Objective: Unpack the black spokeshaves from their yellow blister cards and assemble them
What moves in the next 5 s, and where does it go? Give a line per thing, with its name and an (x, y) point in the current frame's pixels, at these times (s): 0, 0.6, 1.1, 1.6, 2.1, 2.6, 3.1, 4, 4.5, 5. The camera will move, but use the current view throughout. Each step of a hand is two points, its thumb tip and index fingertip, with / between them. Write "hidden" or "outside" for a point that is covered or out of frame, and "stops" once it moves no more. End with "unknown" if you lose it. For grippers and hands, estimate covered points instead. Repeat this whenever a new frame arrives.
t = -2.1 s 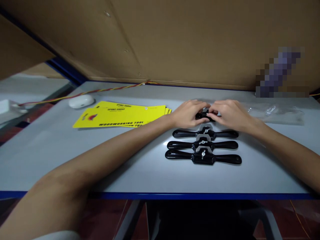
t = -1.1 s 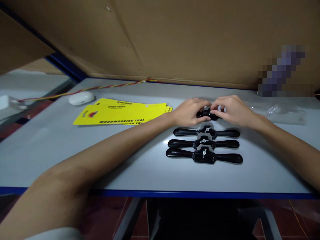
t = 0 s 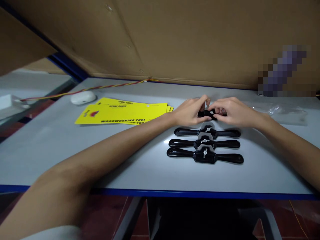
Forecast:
right hand: (214, 115)/(210, 115) (213, 112)/(216, 116) (215, 115)/(217, 119) (212, 113)/(214, 114) (217, 115)/(212, 115) (219, 116)/(211, 114) (216, 116)/(212, 111) (214, 116)/(211, 111) (211, 114)/(218, 114) (211, 109)/(217, 117)

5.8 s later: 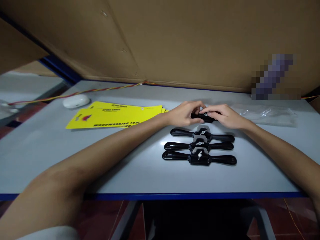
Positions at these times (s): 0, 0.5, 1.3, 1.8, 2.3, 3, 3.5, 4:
left hand: (203, 121)/(203, 114) (204, 122)/(200, 114) (204, 121)/(200, 116) (205, 122)/(206, 110) (206, 120)/(202, 114) (201, 106)/(204, 106) (202, 109)/(201, 110) (200, 109)/(192, 115)
right hand: (207, 114)/(199, 115) (208, 115)/(198, 116) (206, 117)/(204, 115) (206, 117)/(204, 115) (205, 116)/(202, 114) (214, 100)/(211, 106) (245, 109)/(245, 100) (257, 101)/(261, 95)

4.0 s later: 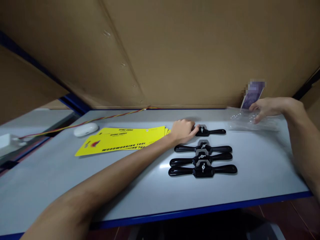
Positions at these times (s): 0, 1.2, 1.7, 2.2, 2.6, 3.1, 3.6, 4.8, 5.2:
black spokeshave: (202, 131) (205, 120) (206, 118) (211, 112) (213, 110) (209, 117) (209, 119) (206, 121) (205, 123)
clear plastic blister shell: (251, 120) (204, 118) (204, 118) (210, 114) (212, 111) (207, 119) (206, 120) (204, 122) (203, 122)
yellow backing card: (122, 141) (122, 141) (122, 141) (122, 141) (122, 141) (125, 142) (120, 146) (142, 147) (146, 145)
left hand: (198, 125)/(191, 131) (202, 122)/(193, 128) (203, 122)/(195, 128) (192, 109)/(198, 115) (159, 124)/(160, 125) (153, 140)/(150, 128) (153, 153)/(157, 133) (173, 147)/(169, 125) (181, 151)/(174, 122)
right hand: (244, 114)/(247, 109) (208, 126)/(202, 108) (216, 114)/(207, 108) (220, 111)/(210, 104) (220, 112)/(211, 104) (217, 114)/(208, 107) (216, 115)/(209, 112) (214, 115)/(206, 112) (211, 115)/(205, 113)

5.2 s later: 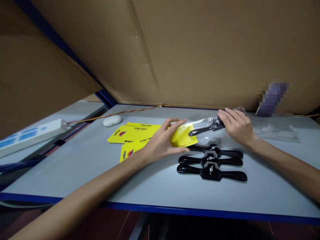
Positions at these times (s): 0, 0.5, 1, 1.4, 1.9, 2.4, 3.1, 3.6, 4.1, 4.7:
black spokeshave: (217, 125) (233, 107) (230, 111) (222, 117) (219, 120) (215, 127) (210, 123) (194, 126) (197, 115) (196, 114)
clear plastic blister shell: (215, 125) (231, 107) (229, 112) (220, 118) (217, 120) (214, 127) (209, 124) (193, 127) (196, 115) (195, 115)
yellow backing card: (160, 141) (171, 114) (177, 117) (188, 122) (191, 123) (190, 127) (194, 126) (188, 128) (193, 116) (193, 116)
clear plastic blister shell: (272, 131) (272, 131) (272, 131) (272, 131) (272, 131) (272, 131) (272, 131) (272, 131) (272, 131) (264, 128)
left hand: (190, 150)/(187, 121) (121, 97)/(136, 93) (152, 113)/(150, 101) (162, 118)/(162, 108) (163, 120)/(162, 109) (164, 122)/(164, 111) (167, 121)/(166, 111) (156, 114)/(163, 108) (166, 126)/(169, 118) (186, 155)/(194, 150)
right hand: (223, 118)/(217, 115) (242, 106)/(235, 100) (239, 112)/(231, 104) (230, 117)/(222, 109) (227, 121)/(220, 112) (213, 137)/(211, 118) (208, 133)/(207, 119) (193, 137)/(193, 121) (194, 122)/(197, 111) (265, 130)/(264, 121)

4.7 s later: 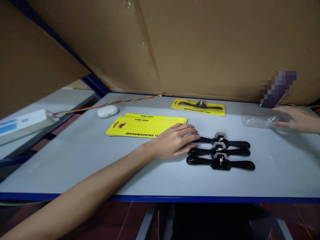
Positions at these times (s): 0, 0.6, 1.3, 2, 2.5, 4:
black spokeshave: (220, 141) (220, 141) (220, 138) (218, 134) (218, 133) (214, 120)
clear plastic blister shell: (267, 119) (223, 127) (219, 127) (218, 131) (217, 131) (215, 120)
left hand: (193, 146)/(201, 141) (181, 133)/(186, 124) (192, 143)/(197, 123) (194, 137)/(196, 125) (186, 133)/(187, 121) unknown
right hand: (269, 121)/(268, 113) (223, 133)/(224, 124) (219, 130)/(219, 120) (220, 135)/(218, 124) (225, 139)/(212, 122) (230, 123)/(214, 117)

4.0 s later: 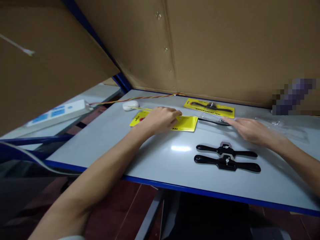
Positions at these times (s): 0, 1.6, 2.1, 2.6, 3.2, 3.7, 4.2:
black spokeshave: (222, 122) (232, 130) (233, 130) (235, 130) (237, 131) (226, 130) (225, 127)
clear plastic blister shell: (223, 122) (229, 132) (231, 132) (232, 132) (235, 133) (226, 132) (224, 128)
yellow backing card: hidden (160, 111) (165, 115) (167, 116) (170, 119) (179, 121) hidden
right hand: (239, 126)/(223, 119) (239, 136)/(226, 125) unknown

